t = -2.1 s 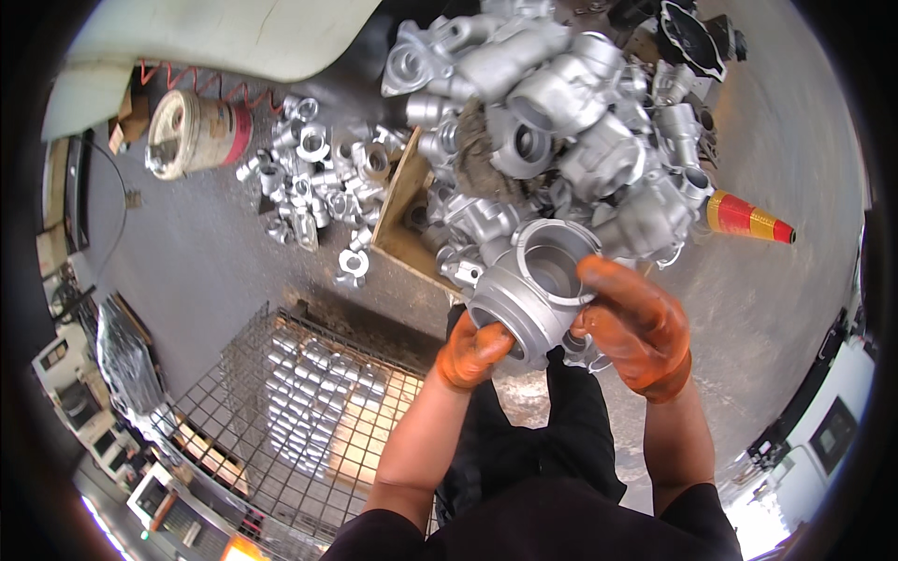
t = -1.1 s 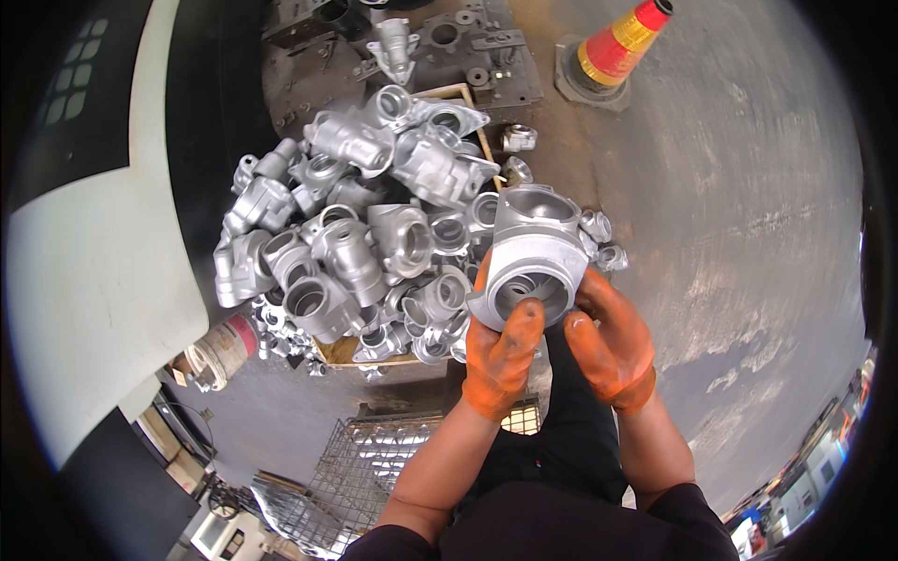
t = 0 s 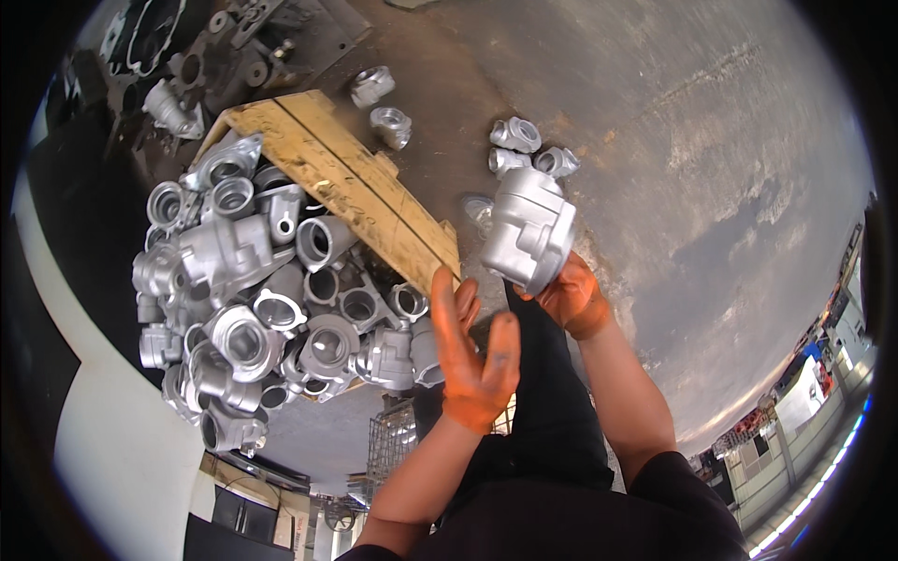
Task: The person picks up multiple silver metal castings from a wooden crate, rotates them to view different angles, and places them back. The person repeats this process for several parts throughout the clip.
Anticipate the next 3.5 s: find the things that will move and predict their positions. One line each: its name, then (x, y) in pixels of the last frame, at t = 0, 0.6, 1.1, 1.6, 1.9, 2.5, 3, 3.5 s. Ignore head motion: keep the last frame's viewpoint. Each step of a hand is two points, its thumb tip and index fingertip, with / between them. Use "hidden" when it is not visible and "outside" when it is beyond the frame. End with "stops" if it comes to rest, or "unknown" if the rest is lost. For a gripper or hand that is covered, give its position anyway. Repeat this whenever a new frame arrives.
silver metal elbow casting: (529, 229) (545, 193) (538, 201) stops
silver metal elbow casting: hidden hidden hidden (338, 327) (338, 327) (320, 344) (299, 433) (307, 451)
left hand: (507, 330)/(449, 277) (493, 386)/(490, 345) (424, 467)/(400, 449) (362, 450)/(354, 441) (369, 445)/(363, 438) (369, 440)/(361, 431) (316, 432)/(300, 433) (316, 460)/(302, 446)
right hand: (544, 259)/(523, 249) (544, 212)/(544, 209) (571, 242)/(571, 244) (354, 433)/(357, 418) (327, 368)/(327, 358) (327, 351)/(325, 346) (305, 449)/(300, 437) (273, 469)/(270, 450)

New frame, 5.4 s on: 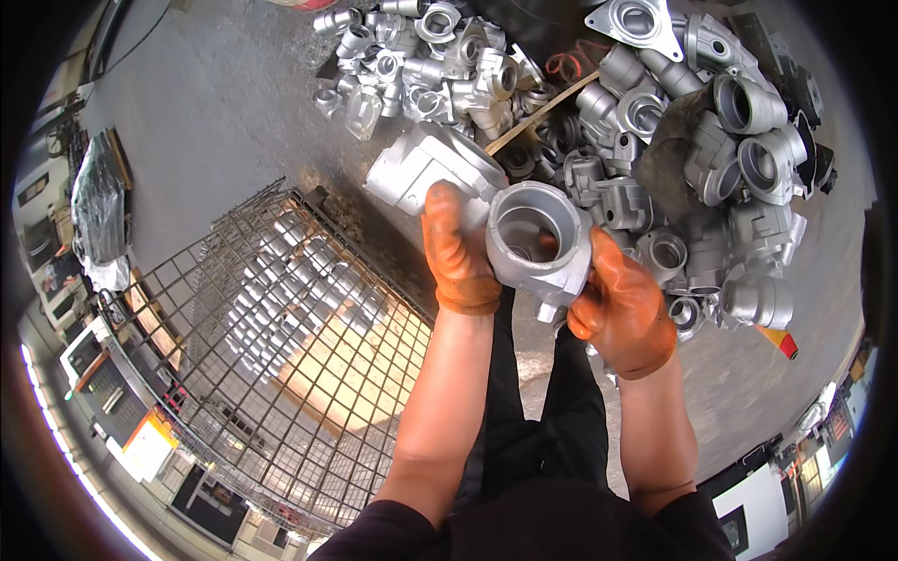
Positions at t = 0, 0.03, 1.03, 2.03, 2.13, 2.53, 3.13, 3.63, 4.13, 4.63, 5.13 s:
silver metal elbow casting: hidden hidden hidden (603, 342) (603, 342) (603, 342) (590, 337) (592, 338) (587, 335) (584, 333) (590, 336)
silver metal elbow casting: (432, 174) (435, 173) (676, 380) (626, 449) (620, 427) (619, 379) (628, 366) (628, 360) (626, 355) (634, 344) (638, 348)
silver metal elbow casting: (540, 245) (543, 246) (682, 446) (639, 429) (637, 413) (636, 368) (646, 351) (646, 345) (646, 347) (654, 334) (657, 341)
left hand: (439, 195)/(483, 187) (441, 195)/(487, 186) (687, 413)/(685, 367) (613, 456)/(637, 436) (612, 420)/(626, 397) (622, 344)/(606, 324) (608, 337)/(601, 324) (609, 341)/(603, 324) (602, 345)/(600, 322) (597, 343)/(599, 324) (604, 344)/(604, 330)
right hand: (613, 256)/(588, 278) (619, 261)/(591, 281) (702, 455)/(680, 435) (629, 450)/(631, 434) (629, 427)/(632, 416) (625, 377)/(632, 370) (634, 361)/(643, 356) (632, 355)/(645, 349) (630, 354)/(644, 351) (639, 342)/(651, 339) (640, 344)/(656, 337)

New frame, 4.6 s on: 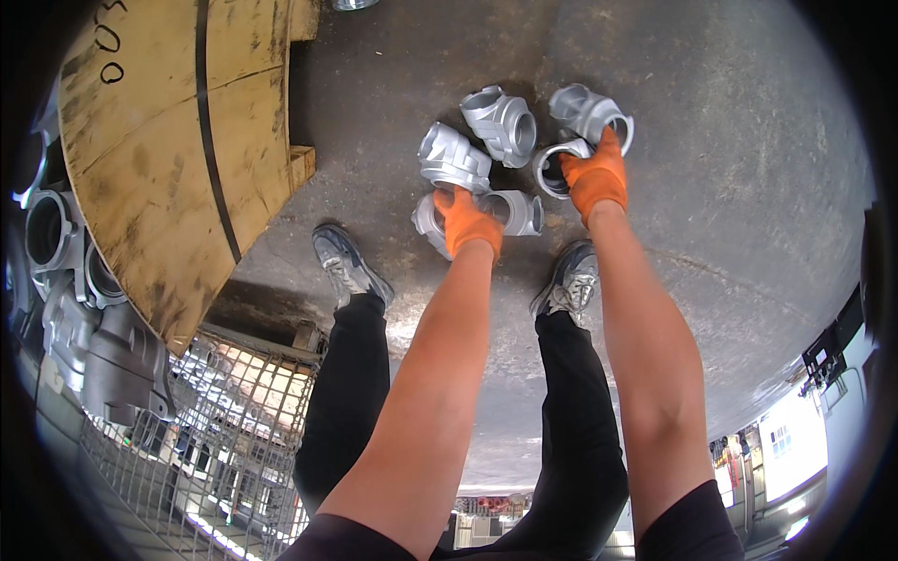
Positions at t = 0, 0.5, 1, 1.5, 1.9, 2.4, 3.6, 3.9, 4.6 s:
silver metal elbow casting: (431, 222) (429, 221) (435, 224) (422, 230) (417, 237) (408, 233) (432, 203) (444, 202) (433, 210)
silver metal elbow casting: (561, 167) (539, 176) (538, 196) (536, 213) (529, 233) (518, 235) (565, 281) (540, 273) (534, 278)
silver metal elbow casting: (591, 116) (576, 123) (576, 127) (574, 130) (571, 153) (567, 158) (611, 208) (595, 212) (588, 216)
silver metal elbow casting: (500, 125) (500, 125) (495, 117) (503, 135) (504, 151) (502, 152) (567, 205) (544, 194) (542, 201)
silver metal elbow casting: (514, 213) (511, 214) (506, 217) (493, 229) (478, 243) (474, 230) (414, 243) (404, 245) (494, 270)
silver metal elbow casting: (453, 158) (453, 158) (454, 159) (449, 160) (447, 162) (447, 162) (455, 153) (465, 158) (478, 186)
left hand: (485, 218)/(461, 183) (485, 213)/(463, 189) (501, 228)/(466, 180) (475, 234)/(460, 189) (463, 248)/(434, 229) (461, 229)/(408, 198) (421, 199)/(429, 150) (428, 203)/(446, 165) (462, 234)/(473, 200)
right hand: (565, 155)/(601, 130) (527, 164)/(570, 117) (504, 150)/(535, 134) (516, 166)/(547, 147) (515, 182)/(544, 167) (508, 186)/(538, 176) (563, 238)/(572, 230) (539, 223)/(564, 221) (538, 233)/(565, 227)

